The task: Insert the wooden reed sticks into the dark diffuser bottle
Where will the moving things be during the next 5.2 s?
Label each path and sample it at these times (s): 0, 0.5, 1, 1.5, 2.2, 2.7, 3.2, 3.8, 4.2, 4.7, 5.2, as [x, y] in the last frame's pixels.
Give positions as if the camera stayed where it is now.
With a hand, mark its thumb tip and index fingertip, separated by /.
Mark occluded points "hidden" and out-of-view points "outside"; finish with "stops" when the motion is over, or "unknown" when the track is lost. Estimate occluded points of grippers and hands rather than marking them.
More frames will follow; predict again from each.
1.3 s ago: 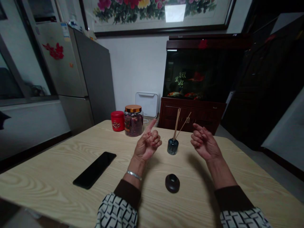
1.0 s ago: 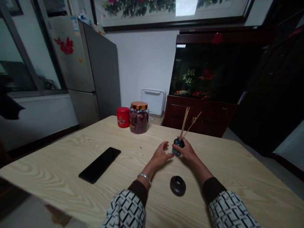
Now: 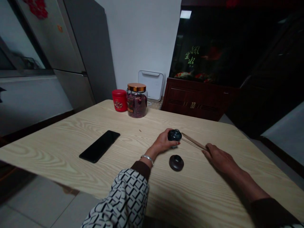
dark glass diffuser bottle: [174, 137] [174, 138] [174, 138] [174, 138] [174, 137] [174, 138] [174, 137] [174, 138] [174, 138] [183, 145] [183, 145]
round dark bottle cap: [176, 163] [176, 162] [180, 124] [178, 127] [176, 127] [177, 129] [177, 130] [178, 129] [177, 129] [186, 132] [186, 132]
left hand: [180, 144]/[176, 132] [180, 144]/[176, 132] [180, 145]/[175, 132] [179, 144]/[176, 132] [179, 144]/[176, 133] [179, 145]/[176, 132] [179, 144]/[176, 132] [179, 144]/[176, 133] [179, 145]/[176, 131] [166, 98]/[161, 125] [156, 103]/[160, 131]
right hand: [205, 150]/[206, 152] [180, 172]/[171, 157] [178, 126]/[184, 121] [176, 131]/[176, 123] [175, 129]/[170, 123] [175, 130]/[178, 125] [186, 121]/[186, 117] [175, 133]/[175, 126] [175, 134]/[179, 124] [248, 105]/[229, 133] [249, 106]/[228, 137]

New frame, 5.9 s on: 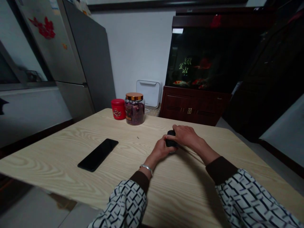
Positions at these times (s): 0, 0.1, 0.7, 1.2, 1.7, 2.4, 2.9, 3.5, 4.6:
round dark bottle cap: [171, 134] [172, 134] [173, 136] [173, 134] [175, 136] [175, 129] [175, 165] stops
wooden reed stick: hidden hidden hidden hidden hidden hidden hidden [202, 152] [193, 116]
right hand: [165, 135]/[174, 132] [167, 135]/[174, 133] [173, 145]/[165, 126] [172, 141]/[170, 132] [177, 143]/[167, 136] [177, 134]/[172, 124] [175, 173]/[177, 160] [200, 158]/[199, 160] [187, 120]/[189, 118]

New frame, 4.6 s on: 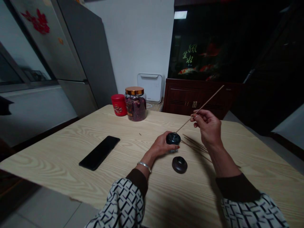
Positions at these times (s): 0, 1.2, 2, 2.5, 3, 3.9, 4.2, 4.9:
wooden reed stick: [199, 110] [184, 117] [184, 117] [184, 117] [184, 117] [184, 117] hidden hidden
wooden reed stick: hidden hidden [232, 104] [196, 114] [189, 116] [189, 116] hidden hidden
wooden reed stick: hidden hidden hidden hidden [203, 147] [217, 110] [210, 109] [192, 115]

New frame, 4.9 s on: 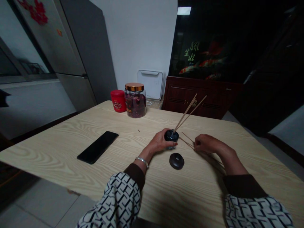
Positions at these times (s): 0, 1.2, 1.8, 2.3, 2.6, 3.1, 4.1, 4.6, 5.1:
wooden reed stick: [201, 148] [193, 113] hidden hidden hidden hidden hidden hidden hidden
wooden reed stick: hidden hidden [204, 149] [216, 109] [212, 106] [198, 110] hidden hidden hidden
wooden reed stick: hidden hidden [199, 152] [199, 152] [199, 152] [199, 152] [201, 147] [209, 109] [201, 107]
right hand: [200, 149]/[198, 149] [188, 118]/[189, 120] [202, 147]/[202, 148] [212, 113]/[215, 113] [203, 112]/[207, 113] [187, 119]/[191, 117] [201, 146]/[201, 146] [203, 115]/[205, 111] [191, 117]/[193, 115]

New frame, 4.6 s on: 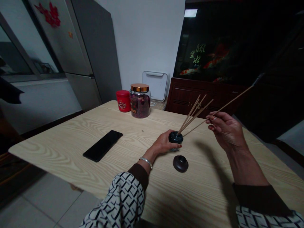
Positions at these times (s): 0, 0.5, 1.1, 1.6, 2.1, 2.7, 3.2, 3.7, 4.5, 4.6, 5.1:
dark glass diffuser bottle: [176, 140] [176, 140] [176, 140] [175, 133] [178, 129] [178, 129] [178, 129] [177, 128] [176, 137] stops
bunch of wooden reed sticks: [190, 116] [190, 116] [190, 116] [185, 106] [187, 104] [187, 104] [187, 104] [186, 104] [208, 132] [211, 136] [199, 146]
wooden reed stick: [218, 111] [209, 110] hidden hidden hidden hidden hidden hidden hidden hidden hidden
left hand: [181, 147]/[178, 134] [181, 147]/[177, 134] [181, 147]/[177, 134] [178, 144]/[171, 130] [177, 139]/[176, 122] [167, 121]/[166, 83] [163, 120]/[165, 100] [176, 136]/[171, 125] [183, 144]/[178, 132] stops
right hand: [209, 117]/[211, 114] [197, 120]/[198, 117] [177, 133]/[183, 126] [176, 131]/[178, 126] [196, 124]/[195, 116] [297, 118]/[267, 76] [233, 118]/[221, 102] [174, 125]/[176, 121] unknown

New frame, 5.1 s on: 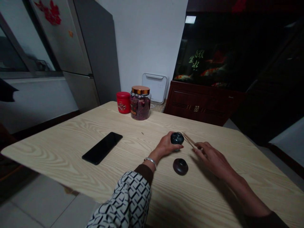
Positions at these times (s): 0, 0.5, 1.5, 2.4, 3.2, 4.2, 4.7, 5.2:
round dark bottle cap: [181, 167] [193, 135] [180, 130] [192, 168] [195, 153] [181, 131] stops
bunch of wooden reed sticks: [199, 149] [205, 155] stops
right hand: [195, 151]/[193, 148] [189, 142]/[190, 129] [174, 133]/[179, 128] [171, 136]/[173, 124] [192, 157]/[188, 144] [179, 135]/[177, 125] [174, 134]/[173, 124] [177, 136]/[179, 125]

